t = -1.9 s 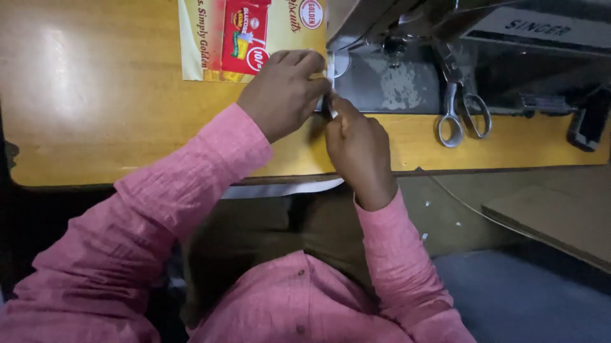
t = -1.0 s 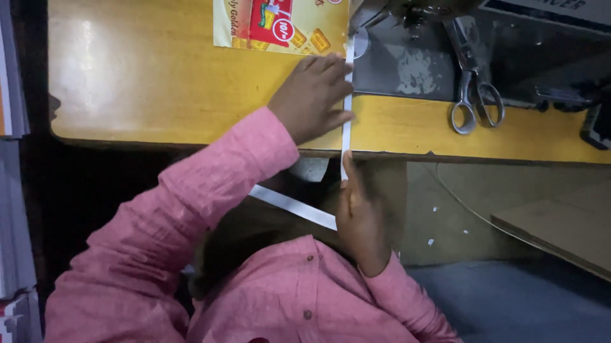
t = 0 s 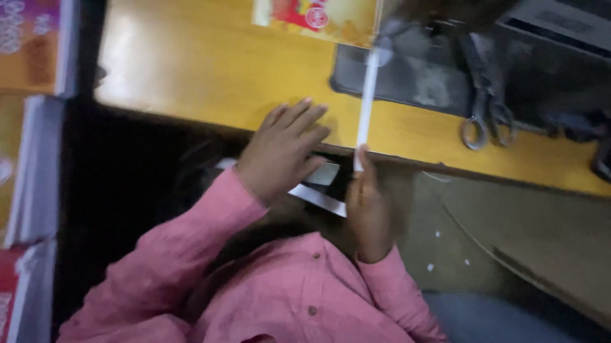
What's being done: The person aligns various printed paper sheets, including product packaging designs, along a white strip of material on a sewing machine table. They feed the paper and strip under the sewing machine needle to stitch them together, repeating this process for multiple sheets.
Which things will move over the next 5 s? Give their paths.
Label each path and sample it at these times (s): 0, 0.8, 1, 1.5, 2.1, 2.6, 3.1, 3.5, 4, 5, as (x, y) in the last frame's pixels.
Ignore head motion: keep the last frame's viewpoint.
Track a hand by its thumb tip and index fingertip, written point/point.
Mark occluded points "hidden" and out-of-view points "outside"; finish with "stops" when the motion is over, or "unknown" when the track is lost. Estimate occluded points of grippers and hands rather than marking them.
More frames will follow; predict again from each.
white fabric strip: (364, 129) (355, 146) (353, 146) (359, 139) (363, 150) (362, 157) (363, 160) (361, 155) (362, 140) (363, 130)
red soy sauce advert sheet: (8, 291) outside outside outside (289, 101) (305, 119) (307, 111) (307, 107) (309, 104) (317, 71)
left hand: (324, 164)/(328, 132) (10, 326)/outside (69, 312)/outside outside (371, 103)/(359, 95) (340, 117)/(344, 91) (350, 106)/(360, 85) (354, 115)/(364, 102) (363, 121)/(366, 104) (364, 128)/(364, 107)
right hand: (356, 176)/(360, 144) (346, 184)/(359, 158) (343, 183)/(359, 156) (356, 182)/(363, 154) (363, 177)/(367, 152) (363, 176)/(365, 152) (363, 180)/(368, 152) (360, 181)/(366, 154) (352, 187)/(359, 159) (360, 175)/(364, 142)

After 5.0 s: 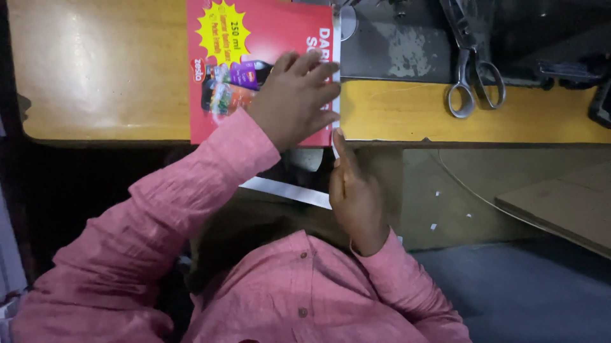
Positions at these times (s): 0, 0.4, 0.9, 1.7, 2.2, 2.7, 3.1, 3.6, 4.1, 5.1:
white fabric strip: (336, 119) (339, 117) (340, 88) (340, 129) (337, 126) (337, 115) (336, 106) (338, 119) (337, 125) (336, 112)
red soy sauce advert sheet: (262, 72) (254, 46) (251, 7) (249, 32) (249, 33) outside outside outside outside hidden
left hand: (338, 116)/(334, 93) (329, 109)/(334, 103) (332, 64)/(328, 60) (327, 71)/(336, 64) (339, 94)/(333, 71) (339, 123)/(329, 98) (340, 98)/(331, 76) (347, 127)/(340, 100) (346, 136)/(338, 112) (346, 116)/(336, 99)
right hand: (340, 168)/(338, 133) (345, 133)/(338, 106) (345, 95)/(333, 69) (340, 148)/(342, 116) (334, 175)/(337, 142) (336, 171)/(338, 136) (336, 155)/(337, 117) (334, 175)/(334, 136) (335, 178)/(333, 146) (334, 160)/(334, 125)

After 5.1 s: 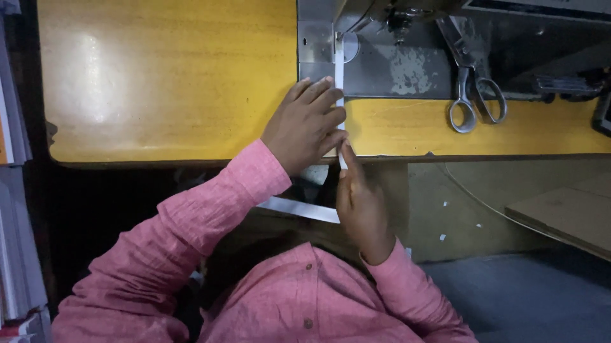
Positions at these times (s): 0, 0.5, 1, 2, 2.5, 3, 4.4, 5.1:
white fabric strip: (341, 129) (343, 127) (359, 125) (361, 112) (359, 107) (349, 115) (350, 140) (342, 119)
metal scissors: (471, 73) (471, 73) (471, 73) (434, 98) (430, 78) (455, 62) (478, 72) (478, 72)
left hand: (351, 134)/(341, 118) (345, 101)/(339, 93) (326, 59)/(318, 63) outside outside outside (340, 257)/(340, 251) (341, 128)/(339, 103)
right hand: (341, 176)/(340, 143) (349, 142)/(342, 115) (371, 136)/(360, 136) (415, 128)/(440, 120) (424, 85)/(429, 72) (447, 87)/(454, 66) (354, 155)/(352, 121) (344, 176)/(346, 138)

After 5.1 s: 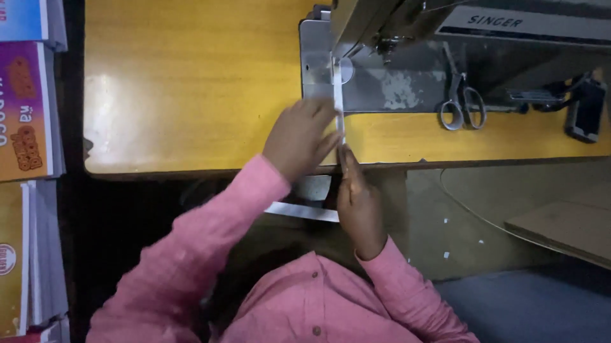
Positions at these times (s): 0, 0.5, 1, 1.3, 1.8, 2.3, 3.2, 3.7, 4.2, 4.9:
white fabric strip: (341, 133) (343, 141) (345, 154) (343, 148) (344, 152) (348, 149) (358, 144) (363, 155) (355, 159) (345, 152)
left hand: (341, 136)/(338, 114) (350, 122)/(341, 98) (350, 144)/(342, 124) (354, 154)/(342, 127) (349, 137)/(339, 111) (349, 131)/(341, 110) (290, 51)/(286, 40) unknown
right hand: (345, 179)/(345, 145) (348, 184)/(342, 154) (344, 191)/(341, 159) (347, 194)/(342, 164) (345, 186)/(346, 158) (346, 185)/(348, 158) (350, 178)/(352, 155) (357, 191)/(359, 172) (351, 182)/(352, 162) (355, 179)/(353, 152)

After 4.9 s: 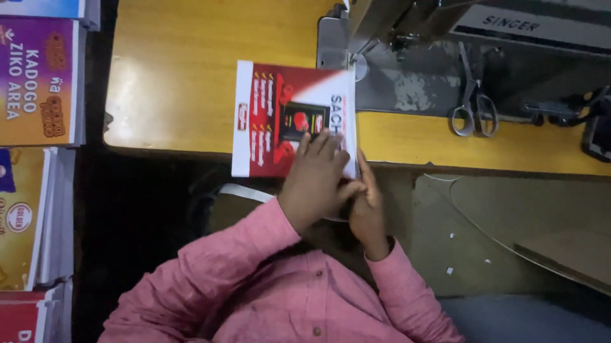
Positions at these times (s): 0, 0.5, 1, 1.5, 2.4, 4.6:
white fabric strip: (352, 152) (351, 156) (349, 152) (350, 145) (348, 97) (349, 149)
red and white sachet advert sheet: (294, 120) (295, 118) (294, 95) (295, 67) (290, 40) (294, 34)
left hand: (361, 185)/(345, 157) (351, 154)/(352, 128) (355, 142)/(352, 119) (344, 138)/(350, 132) (341, 87)/(343, 83) unknown
right hand: (359, 176)/(360, 150) (349, 195)/(348, 163) (350, 190)/(348, 160) (352, 153)/(348, 134) (355, 101)/(346, 88) (353, 189)/(352, 166)

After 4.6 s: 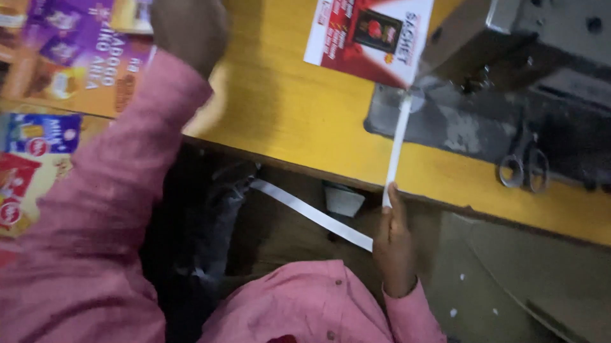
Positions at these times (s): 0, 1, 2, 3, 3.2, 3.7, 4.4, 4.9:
white fabric strip: (392, 171) (394, 187) (394, 183) (395, 167) (398, 157) (404, 129) (395, 172) (395, 167)
blue and yellow Zesta advert sheet: hidden (358, 145) (365, 139) (376, 94) (378, 85) (377, 62) stops
right hand: (388, 212)/(391, 188) (398, 209)/(397, 184) (385, 216)/(392, 185) (399, 183)/(398, 159) (403, 168)/(398, 149) (410, 137)/(403, 121) (390, 212)/(396, 180) (392, 206)/(396, 177)

